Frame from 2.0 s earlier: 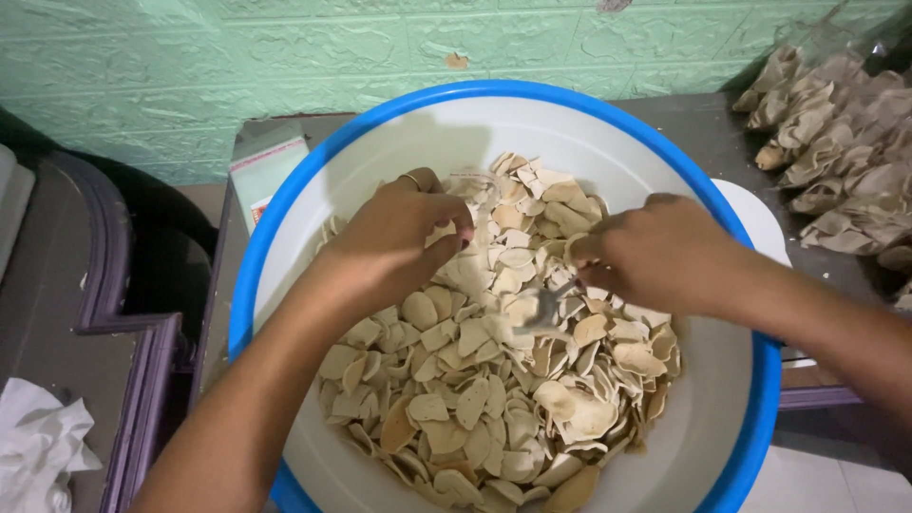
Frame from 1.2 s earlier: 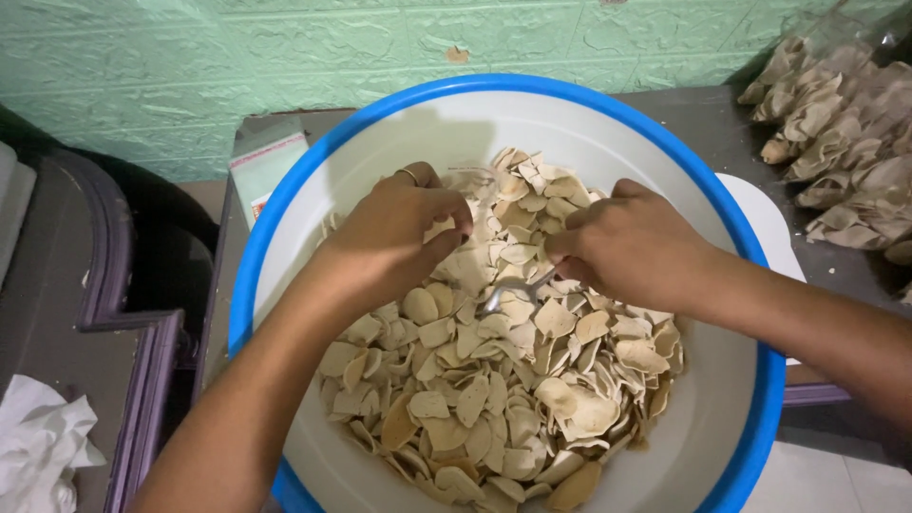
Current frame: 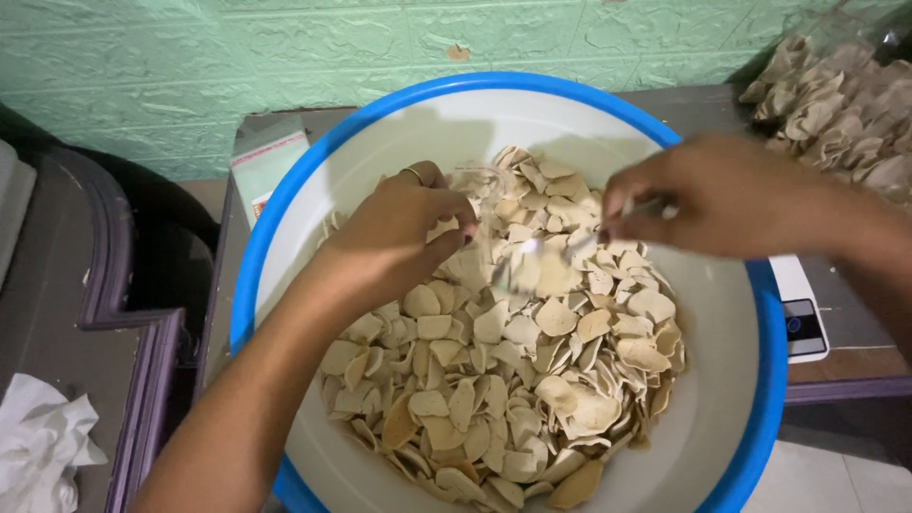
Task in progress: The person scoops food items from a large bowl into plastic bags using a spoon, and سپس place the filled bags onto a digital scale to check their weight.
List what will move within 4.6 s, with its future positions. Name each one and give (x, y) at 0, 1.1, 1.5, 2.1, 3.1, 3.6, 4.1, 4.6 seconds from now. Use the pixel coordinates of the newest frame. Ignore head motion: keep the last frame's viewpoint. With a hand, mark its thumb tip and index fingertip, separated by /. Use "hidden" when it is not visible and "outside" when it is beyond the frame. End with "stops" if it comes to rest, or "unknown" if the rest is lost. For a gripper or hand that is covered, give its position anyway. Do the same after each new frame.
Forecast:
metal spoon: (567, 252) (571, 226) (537, 266) (536, 295) (533, 121) (450, 153) (596, 40) (585, 67)
clear plastic bag of crackers: (476, 228) (477, 230) (474, 228) (477, 229) (484, 223) (499, 208) (481, 167) (476, 163)
left hand: (467, 233)/(475, 233) (466, 233)/(473, 236) (457, 234)/(463, 234) (456, 235)/(465, 235) (470, 233)/(481, 238) (506, 223)/(501, 189) (505, 234)/(498, 163) (494, 227)/(492, 171)
right hand: (611, 232)/(604, 235) (600, 212)/(633, 199) (565, 238)/(585, 234) (556, 281)/(555, 277) (572, 92)/(624, 86) (514, 215)/(517, 210) (568, 123)/(573, 108) (650, 93)/(653, 107)

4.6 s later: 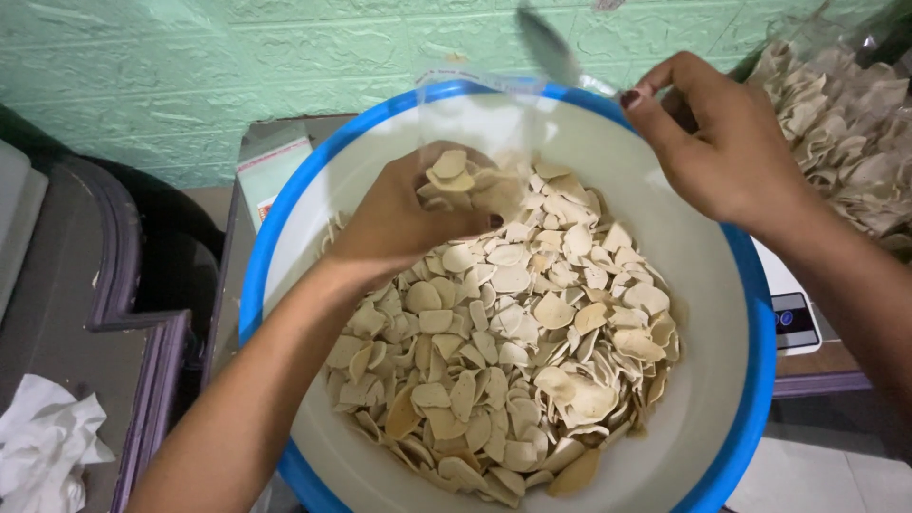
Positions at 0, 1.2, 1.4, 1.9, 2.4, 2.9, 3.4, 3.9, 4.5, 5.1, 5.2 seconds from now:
metal spoon: (577, 74) (484, 277) (490, 271) (612, 185) (567, 110) (569, 104) (533, 77) (480, 138) (749, 66) (822, 165) (787, 162)
clear plastic bag of crackers: (476, 165) (467, 155) (464, 156) (488, 173) (503, 185) (500, 180) (488, 181) (479, 176) (691, 138) (768, 239) (750, 234)
left hand: (493, 225)/(491, 173) (487, 199)/(472, 160) (480, 202)/(468, 152) (483, 230)/(473, 165) (495, 255)/(495, 175) (492, 246)/(494, 183) (499, 246)/(483, 193) (502, 239)/(494, 189) (477, 241)/(473, 166) (454, 232)/(459, 178) (451, 233)/(456, 181)
right hand: (639, 98)/(643, 111) (511, 265)/(509, 262) (520, 259)/(519, 257) (689, 169)/(670, 161) (637, 86)/(663, 80) (635, 91)/(664, 83) (598, 126)/(602, 109) (520, 177)/(516, 176) (774, 93)/(772, 88) (832, 216)/(808, 214) (797, 210)/(777, 208)

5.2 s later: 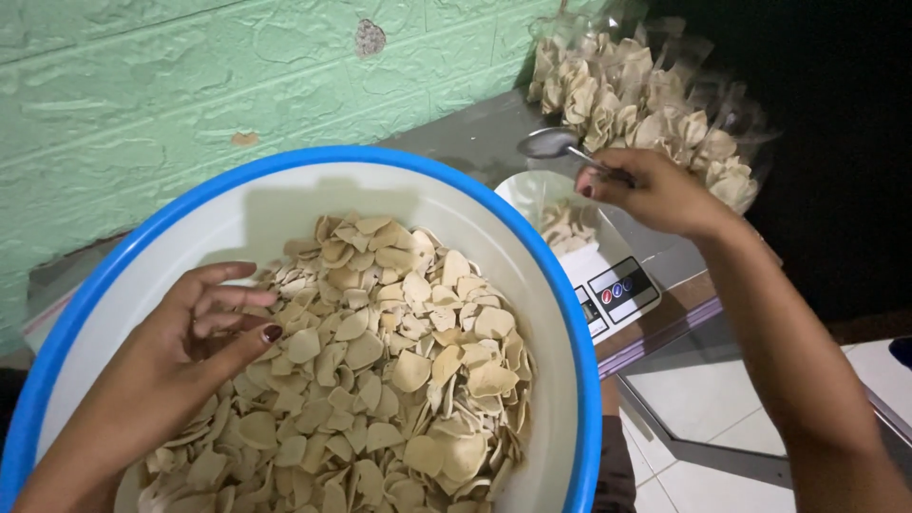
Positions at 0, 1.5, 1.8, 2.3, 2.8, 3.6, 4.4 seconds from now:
metal spoon: (570, 150) (564, 137) (553, 136) (281, 238) (293, 147) (425, 257) (397, 331)
clear plastic bag of crackers: (567, 221) (565, 213) (567, 196) (317, 256) (258, 277) (225, 277) (233, 277)
left hand: (262, 336)/(257, 275) (258, 339)/(258, 281) (269, 337)/(266, 282) (284, 355)/(276, 265) (285, 346)/(269, 274) (260, 328)/(253, 263) (264, 334)/(245, 261)
right hand: (594, 189)/(579, 192) (574, 181)/(568, 156) (578, 168)/(574, 173) (336, 195)/(340, 199) (373, 159)/(374, 153) (454, 228)/(455, 226) (418, 299)/(418, 302)

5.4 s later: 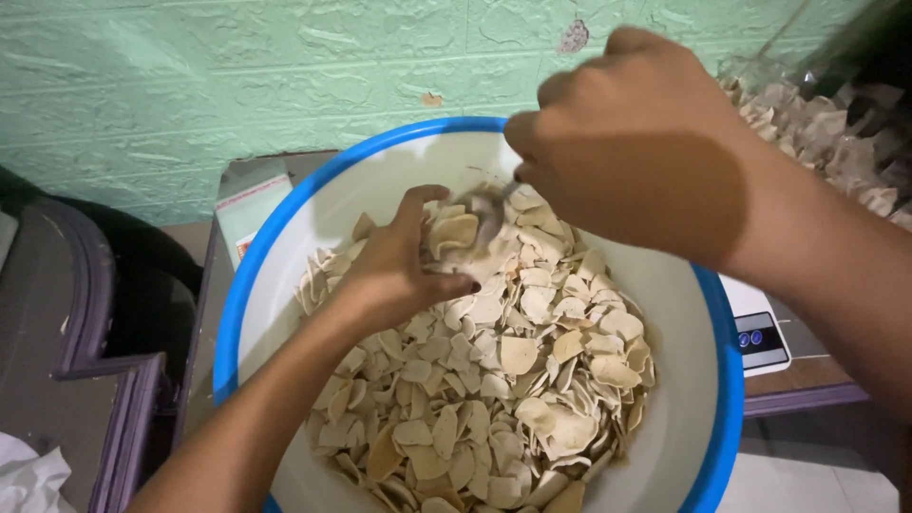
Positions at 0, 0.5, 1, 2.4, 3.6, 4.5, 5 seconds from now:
metal spoon: (499, 202) (502, 115) (423, 244) (699, 206) (726, 184) (736, 179) (681, 186)
clear plastic bag of crackers: (462, 228) (457, 228) (447, 207) (712, 255) stops
left hand: (477, 291)/(450, 199) (479, 279)/(446, 197) (471, 270)/(452, 199) (414, 247)/(419, 182) (413, 246)/(418, 184) stops
right hand: (521, 160)/(568, 161) (557, 91)/(583, 81) (495, 221)/(488, 221) (741, 223)/(730, 208) (769, 207)/(776, 214) (750, 203)/(740, 188) (707, 230)/(701, 230)

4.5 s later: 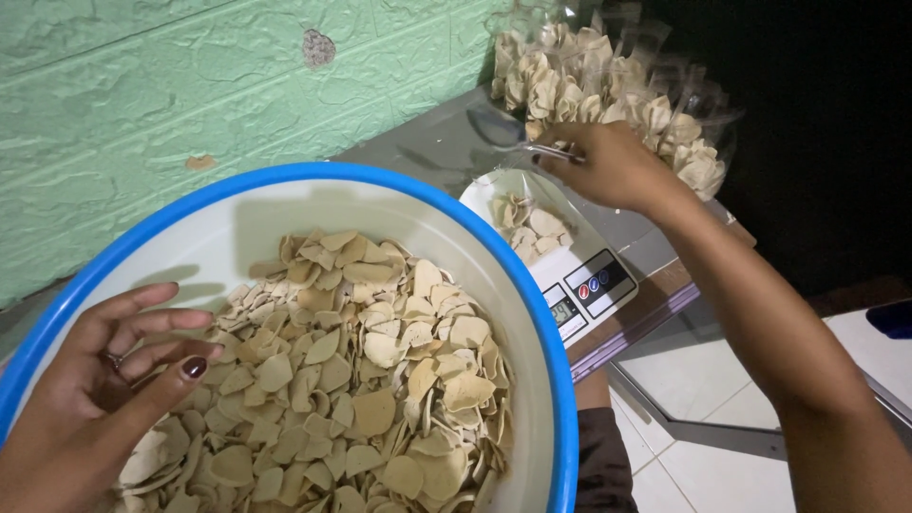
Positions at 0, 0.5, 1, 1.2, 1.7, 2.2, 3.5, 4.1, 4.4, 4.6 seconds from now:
metal spoon: (524, 143) (484, 164) (646, 110) (668, 126) (679, 126) (676, 123) outside outside (7, 160) (14, 158)
clear plastic bag of crackers: (530, 222) (532, 223) (603, 156) (629, 171) (628, 170) (623, 170) hidden hidden hidden hidden
left hand: (187, 367)/(173, 293) (188, 363)/(178, 293) (182, 370)/(173, 297) (183, 370)/(176, 297) (182, 374)/(166, 298) (184, 379)/(168, 304) outside (119, 501)/(67, 475) outside/(47, 490) outside/(52, 490)
right hand: (543, 162)/(533, 148) (523, 199)/(520, 200) (634, 150)/(633, 143) (658, 160)/(654, 151) (659, 167)/(661, 163) (654, 178)/(659, 169) (37, 3)/(67, 59) (54, 236)/(71, 280) (73, 247)/(86, 296) (81, 243)/(93, 290)

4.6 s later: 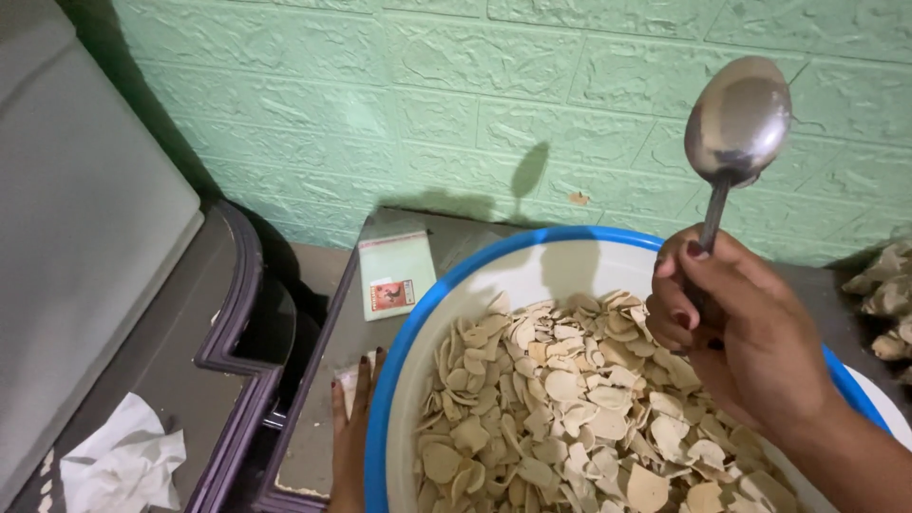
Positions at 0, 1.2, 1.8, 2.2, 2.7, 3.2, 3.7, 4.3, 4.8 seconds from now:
metal spoon: (721, 188) (838, 104) (680, 201) (646, 206) (616, 216) (626, 239) (643, 221) (694, 189) (657, 213)
empty clear plastic bag: (355, 382) (702, 199) (657, 270) (636, 287) (621, 293) (629, 312) (624, 289) (628, 266) (629, 280)
left hand: (393, 383)/(371, 340) (709, 191)/(712, 192) (647, 310)/(655, 256) (607, 288)/(642, 263) (615, 306)/(630, 269) (634, 321)/(636, 265) (608, 315)/(611, 241) (613, 308)/(585, 225) (633, 320)/(616, 240)
right hand: (687, 248)/(666, 278) (825, 167)/(741, 173) (674, 257)/(681, 256) (665, 254)/(664, 259) (644, 270)/(667, 256) (635, 293)/(618, 283) (652, 287)/(643, 258) (667, 261)/(667, 222) (646, 275)/(647, 249)

